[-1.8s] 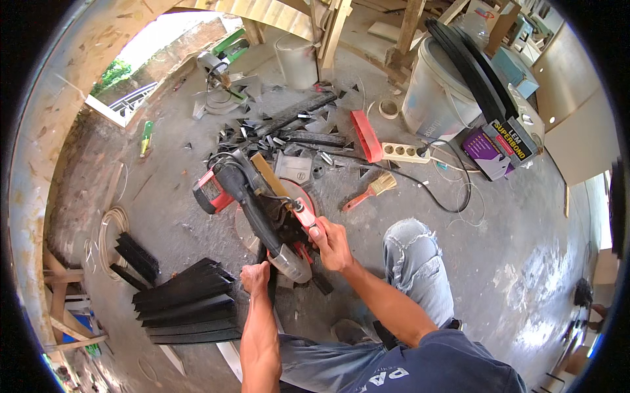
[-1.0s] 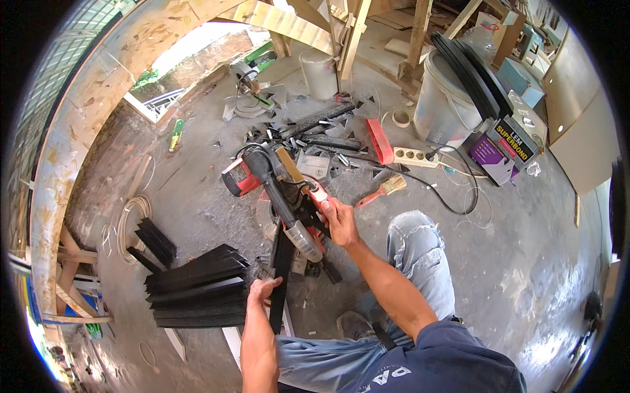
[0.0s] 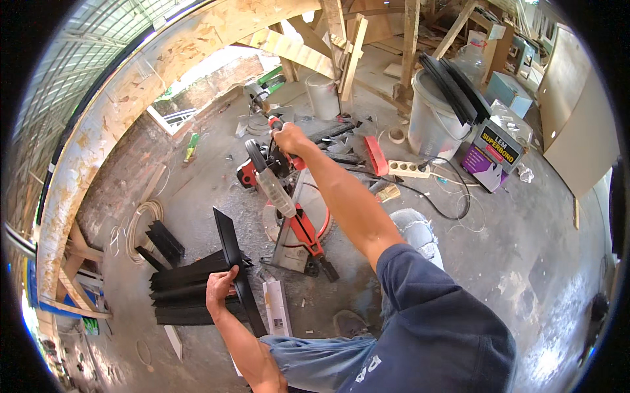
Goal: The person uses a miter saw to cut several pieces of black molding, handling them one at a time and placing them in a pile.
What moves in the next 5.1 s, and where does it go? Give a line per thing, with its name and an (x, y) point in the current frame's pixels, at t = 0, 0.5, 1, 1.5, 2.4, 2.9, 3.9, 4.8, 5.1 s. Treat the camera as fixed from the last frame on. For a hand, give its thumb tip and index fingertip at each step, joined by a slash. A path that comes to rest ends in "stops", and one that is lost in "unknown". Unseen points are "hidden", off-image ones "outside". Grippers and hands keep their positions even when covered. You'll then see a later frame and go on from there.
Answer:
red and black miter saw: (285, 192) (278, 185) (278, 185) (278, 185) (278, 185) (284, 178) (285, 184) (281, 187) (283, 182)
black molding strip: (239, 273) (236, 273) (237, 268) (234, 269) (206, 247) (214, 276) (202, 266) stops
black molding strip: (195, 320) (195, 320) (195, 320) (195, 320) (195, 320) (195, 320) (203, 317) (185, 333) (145, 336)
left hand: (237, 266)/(237, 278) (234, 271)/(234, 286) (236, 266)/(241, 278) (229, 263)/(234, 281) (242, 258)/(242, 260) (216, 277)/(220, 280) (191, 296)/(194, 306) (196, 336)/(201, 338) (171, 336)/(177, 339)
right hand: (271, 133)/(281, 138) (310, 154)/(312, 160) (302, 219)/(302, 217) (322, 183)/(328, 175) (269, 276)/(262, 257) (268, 129)/(272, 110) (267, 137)/(273, 131) (262, 133)/(267, 127) (263, 134)/(268, 125)

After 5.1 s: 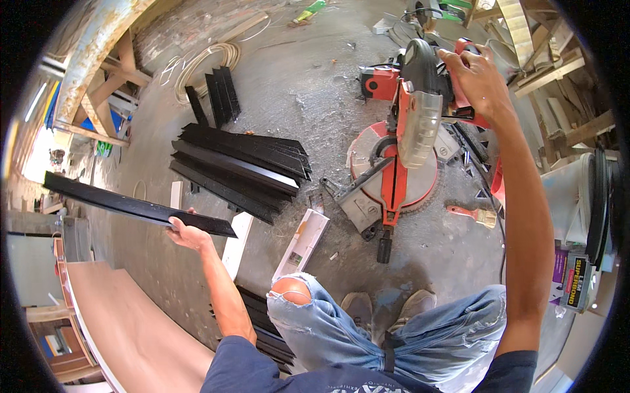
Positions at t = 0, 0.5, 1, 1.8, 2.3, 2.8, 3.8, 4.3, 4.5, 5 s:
red and black miter saw: (408, 123) (406, 125) (408, 127) (406, 131) (403, 131) (402, 125) (408, 127) (408, 128) (406, 127) (408, 139)
black molding strip: (138, 207) (130, 241) (164, 262) (187, 262) (191, 194) (315, 222) (337, 209) (350, 213) (350, 214) (354, 208)
left hand: (168, 217)/(174, 219) (121, 242)/(120, 233) (183, 243)/(175, 244) (236, 244)/(214, 239) (234, 251)/(215, 232) (300, 256)/(289, 247) (322, 237)/(307, 224) (340, 213)/(330, 191) (365, 205)/(372, 174) (369, 198)/(374, 174)
right hand: (442, 61)/(447, 55) (442, 55)/(456, 63) (448, 58)/(449, 52) (445, 57)/(446, 48) (435, 47)/(455, 51) (433, 47)/(433, 43) (436, 46)/(447, 53) (432, 45)/(447, 48) (439, 49)/(446, 52) (438, 59)/(440, 60)

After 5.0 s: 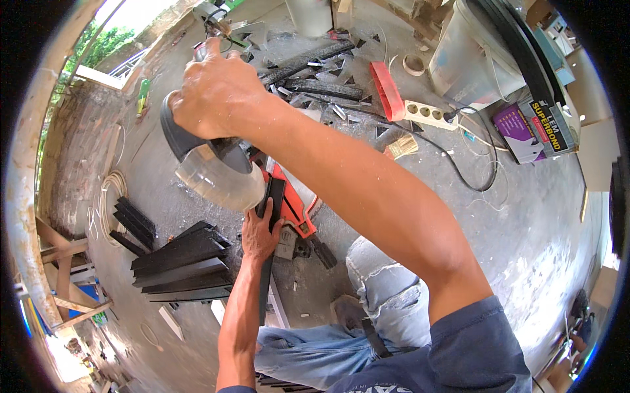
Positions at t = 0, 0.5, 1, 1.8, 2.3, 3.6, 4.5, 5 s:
red and black miter saw: (241, 172) (240, 150) (238, 137) (216, 131) (227, 137) (294, 178) (303, 185) (298, 185)
black molding strip: (268, 246) (266, 268) (266, 279) hidden hidden (256, 261) (257, 251) (259, 255)
left hand: (281, 221)/(269, 198) (281, 227)/(272, 209) (285, 234)/(275, 215) (281, 222)/(271, 207) (274, 222)/(271, 210) (284, 234)/(276, 224) (282, 226)/(260, 217) (282, 222)/(261, 216)
right hand: (177, 102)/(198, 84) (180, 110)/(193, 99) (184, 107)/(197, 88) (231, 115)/(209, 97) (254, 159)/(263, 101) (359, 252)/(362, 216) (358, 258)/(351, 227) (358, 257)/(352, 227)

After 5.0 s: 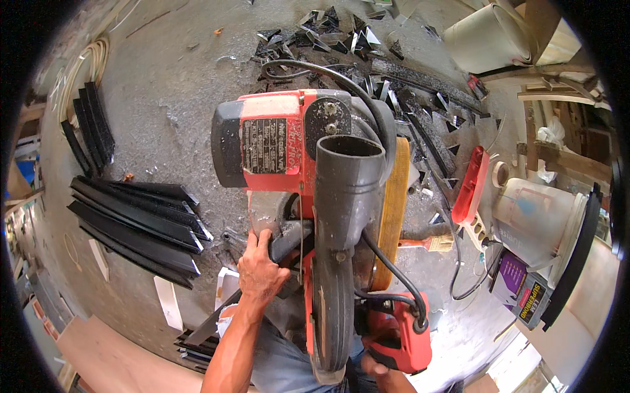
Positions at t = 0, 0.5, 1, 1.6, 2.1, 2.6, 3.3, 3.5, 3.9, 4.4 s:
red and black miter saw: (333, 221) (337, 227) (333, 234) (344, 232) (345, 235) (343, 237) (344, 233) stops
left hand: (293, 256)/(270, 233) (287, 253)/(274, 228) (295, 252)/(277, 221) (300, 247)/(277, 223) (299, 249)/(280, 221) (298, 249)/(281, 221) (303, 246)/(279, 222) (302, 247)/(279, 222) (297, 253)/(281, 221) (296, 255)/(280, 221)
right hand: (361, 344)/(371, 316) (384, 341)/(411, 310) (453, 344)/(413, 313) (479, 329)/(430, 313) (483, 331)/(433, 315) (479, 334)/(428, 319) (473, 331)/(424, 316) (471, 330)/(422, 316) (466, 330)/(418, 315) (463, 331)/(418, 312)

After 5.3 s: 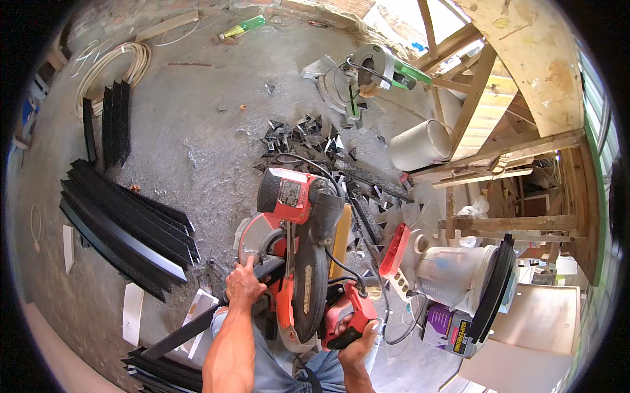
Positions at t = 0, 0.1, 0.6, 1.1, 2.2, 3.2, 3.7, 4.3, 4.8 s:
right hand: (380, 325)/(347, 321) (379, 325)/(346, 321) (377, 325)/(345, 319) (374, 326)/(343, 316) (362, 323)/(334, 311) (366, 324)/(335, 315) (369, 326)/(338, 314) (371, 327)/(339, 317) (374, 328)/(343, 322)

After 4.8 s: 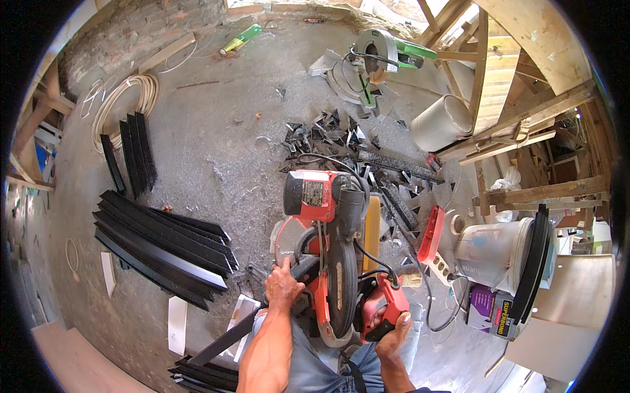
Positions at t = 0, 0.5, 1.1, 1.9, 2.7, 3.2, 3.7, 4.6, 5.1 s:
right hand: (410, 317)/(381, 313) (411, 317)/(379, 310) (408, 319)/(378, 310) (407, 321)/(377, 311) (405, 322)/(376, 311) (405, 321)/(376, 311) (402, 322)/(373, 314) (398, 324)/(370, 313) (394, 324)/(367, 312)

